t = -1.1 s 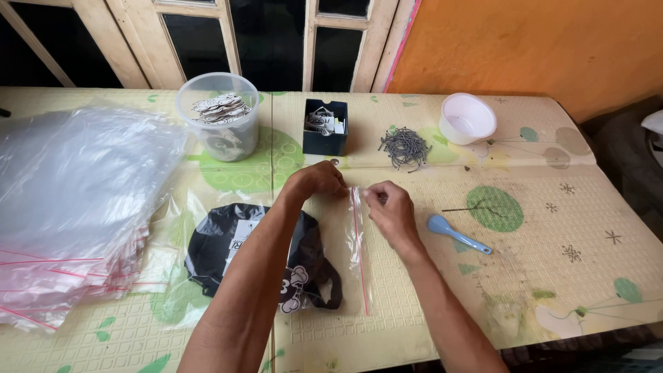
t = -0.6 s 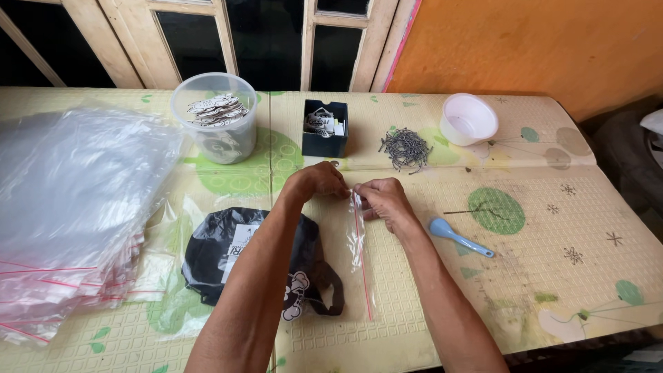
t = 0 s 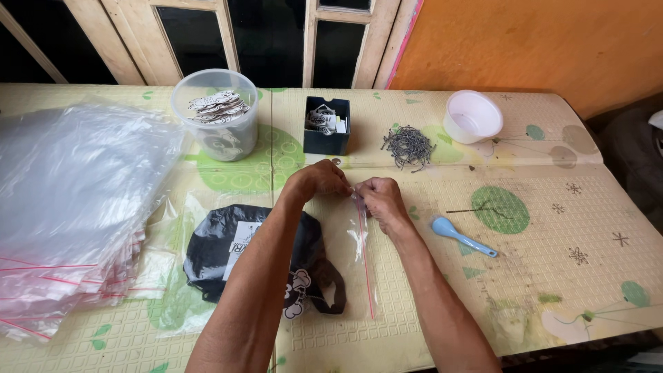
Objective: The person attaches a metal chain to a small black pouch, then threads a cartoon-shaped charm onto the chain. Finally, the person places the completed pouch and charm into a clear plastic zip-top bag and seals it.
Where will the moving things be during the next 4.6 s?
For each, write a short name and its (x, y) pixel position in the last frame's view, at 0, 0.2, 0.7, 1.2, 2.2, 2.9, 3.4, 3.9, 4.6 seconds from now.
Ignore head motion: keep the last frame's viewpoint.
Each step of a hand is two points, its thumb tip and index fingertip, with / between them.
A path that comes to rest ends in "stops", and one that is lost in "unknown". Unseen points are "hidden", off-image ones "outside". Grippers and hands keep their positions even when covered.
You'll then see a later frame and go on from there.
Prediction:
right hand: (356, 186)/(354, 192) (351, 187)/(354, 196) (354, 189)/(355, 195) (357, 193)/(356, 198) (350, 191)/(352, 199) (345, 195)/(349, 204) (353, 199)/(350, 200) (357, 201)/(355, 203) (355, 207)/(357, 217)

